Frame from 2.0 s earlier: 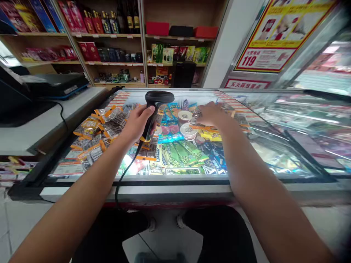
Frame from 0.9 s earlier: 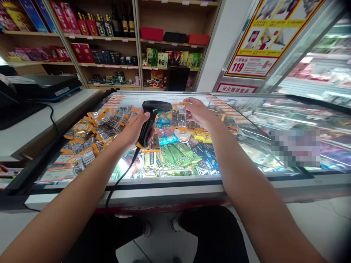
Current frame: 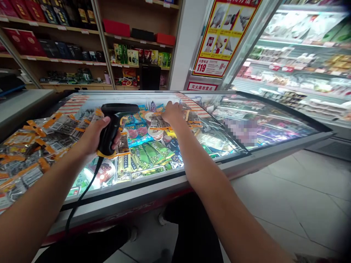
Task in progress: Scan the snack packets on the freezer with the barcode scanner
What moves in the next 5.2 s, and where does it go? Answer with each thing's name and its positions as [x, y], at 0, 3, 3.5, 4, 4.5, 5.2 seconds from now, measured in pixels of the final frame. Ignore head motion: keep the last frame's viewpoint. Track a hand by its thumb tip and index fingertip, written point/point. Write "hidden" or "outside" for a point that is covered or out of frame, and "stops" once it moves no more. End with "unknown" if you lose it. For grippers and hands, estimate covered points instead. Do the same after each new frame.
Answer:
black barcode scanner: [112, 126] [115, 122] [95, 112] [92, 111] [109, 123] [87, 111]
orange-edged clear snack packet: hidden [145, 110] [163, 115] hidden hidden hidden
orange-edged clear snack packet: hidden hidden hidden [122, 126] [143, 114] hidden
left hand: [113, 118]/[116, 130] [113, 113]/[121, 125] [90, 102]/[101, 116] [87, 100]/[98, 115] [108, 114]/[115, 130] [77, 96]/[93, 113]
right hand: [163, 114]/[167, 108] [143, 98]/[148, 104] [159, 109]/[163, 100] [117, 130]/[121, 122] [141, 105]/[138, 107] [116, 125]/[121, 114]

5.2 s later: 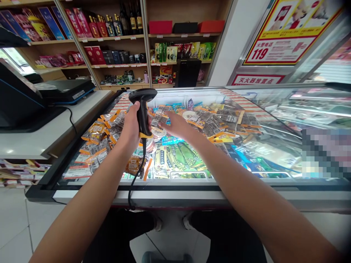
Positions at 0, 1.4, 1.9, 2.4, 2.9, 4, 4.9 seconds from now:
black barcode scanner: [143, 110] [155, 119] [154, 117] [147, 112] [149, 115] [161, 120] [152, 114]
orange-edged clear snack packet: [160, 121] [189, 111] [191, 127] hidden hidden hidden hidden
orange-edged clear snack packet: hidden hidden hidden [158, 122] [163, 126] [186, 110] hidden
left hand: [138, 97]/[146, 111] [157, 109]/[157, 120] [155, 108]/[154, 119] [145, 100]/[151, 112] [150, 102]/[152, 114] [163, 113]/[159, 124] [153, 106]/[155, 118]
right hand: [160, 123]/[163, 112] [189, 111]/[186, 110] [184, 126]/[185, 117] [169, 125]/[168, 118] [164, 129]/[168, 122] [184, 114]/[183, 105] [164, 134]/[169, 116]

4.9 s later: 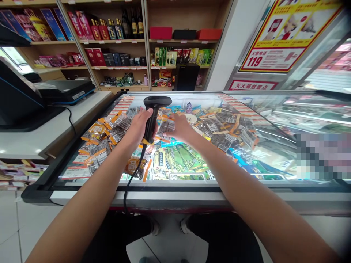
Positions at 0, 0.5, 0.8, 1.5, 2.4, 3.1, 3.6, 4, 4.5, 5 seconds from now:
black barcode scanner: [153, 115] [163, 127] [161, 124] [141, 111] [147, 115] [153, 121] [150, 118] [147, 116] [144, 115] [136, 110]
orange-edged clear snack packet: [166, 127] [188, 108] [189, 110] hidden hidden hidden hidden hidden hidden hidden
orange-edged clear snack packet: hidden hidden hidden [155, 117] [167, 115] [174, 115] [175, 116] hidden hidden hidden
left hand: [154, 108]/[156, 120] [166, 125]/[162, 132] [163, 121]/[160, 129] [139, 100]/[142, 112] [147, 104]/[148, 116] [154, 110]/[157, 123] [151, 108]/[154, 120] [145, 107]/[151, 115] [140, 107]/[147, 114] [132, 98]/[140, 108]
right hand: [164, 135]/[169, 119] [186, 110]/[188, 102] [188, 112]/[189, 104] [167, 128]/[176, 119] [172, 118]/[184, 100] [175, 117]/[183, 98] [177, 123]/[184, 104] [173, 135]/[174, 127] [195, 135]/[189, 127] [155, 147]/[158, 140]

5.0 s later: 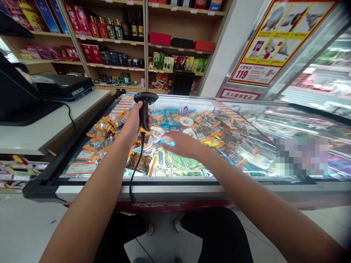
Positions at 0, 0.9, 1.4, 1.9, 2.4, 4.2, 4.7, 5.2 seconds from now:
black barcode scanner: [144, 110] [147, 111] [165, 122] [163, 121] [158, 118] [162, 121] [147, 110] [146, 110]
orange-edged dark snack packet: [140, 162] [182, 119] [186, 113] [185, 115] [186, 119] hidden hidden hidden
left hand: [141, 99]/[148, 109] [144, 97]/[154, 109] [169, 117]/[166, 128] [165, 112]/[166, 123] [159, 108]/[161, 118] [164, 116]/[162, 124] [147, 99]/[148, 110] [147, 101]/[149, 111]
right hand: [160, 145]/[161, 140] [182, 114]/[174, 119] [181, 116]/[182, 115] [181, 117]/[182, 116] [184, 123]/[186, 117] [179, 113]/[181, 114] [158, 123]/[161, 119] [152, 127]/[158, 120]

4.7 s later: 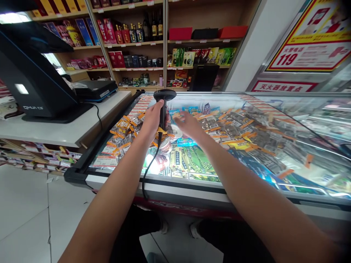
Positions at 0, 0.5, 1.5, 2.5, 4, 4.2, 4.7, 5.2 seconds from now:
black barcode scanner: [163, 108] [163, 108] [178, 118] [154, 103] [158, 105] [159, 106] [171, 114] [169, 113]
orange-edged clear snack packet: hidden [174, 126] hidden [182, 114] hidden hidden hidden hidden
orange-edged clear snack packet: hidden hidden hidden hidden [165, 117] [167, 121] [190, 107] [191, 107]
left hand: [164, 97]/[165, 108] [164, 99]/[165, 109] [181, 110]/[178, 122] [152, 89]/[160, 103] [156, 93]/[161, 105] [156, 92]/[162, 105] [172, 103]/[173, 115] [171, 102]/[173, 115]
right hand: [175, 122]/[178, 118] [169, 126]/[175, 119] unknown

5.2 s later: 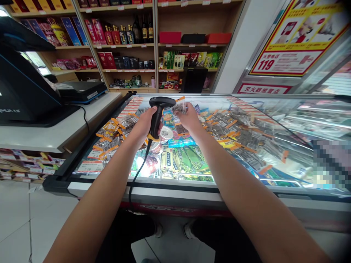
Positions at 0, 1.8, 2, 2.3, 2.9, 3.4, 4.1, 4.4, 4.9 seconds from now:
black barcode scanner: [157, 115] [145, 105] [160, 113] [165, 119] [159, 113] [136, 102] [163, 118] [167, 122] [158, 114]
orange-edged clear snack packet: hidden hidden [181, 106] [189, 103] [191, 99] hidden hidden hidden hidden
orange-edged clear snack packet: hidden hidden hidden hidden hidden hidden [185, 105] [191, 107] [199, 107]
left hand: [158, 104]/[160, 116] [142, 92]/[150, 106] [160, 104]/[162, 118] [166, 111]/[164, 129] [161, 103]/[162, 117] [130, 88]/[138, 103] [166, 112]/[163, 122] [170, 118]/[165, 128] [160, 107]/[159, 119]

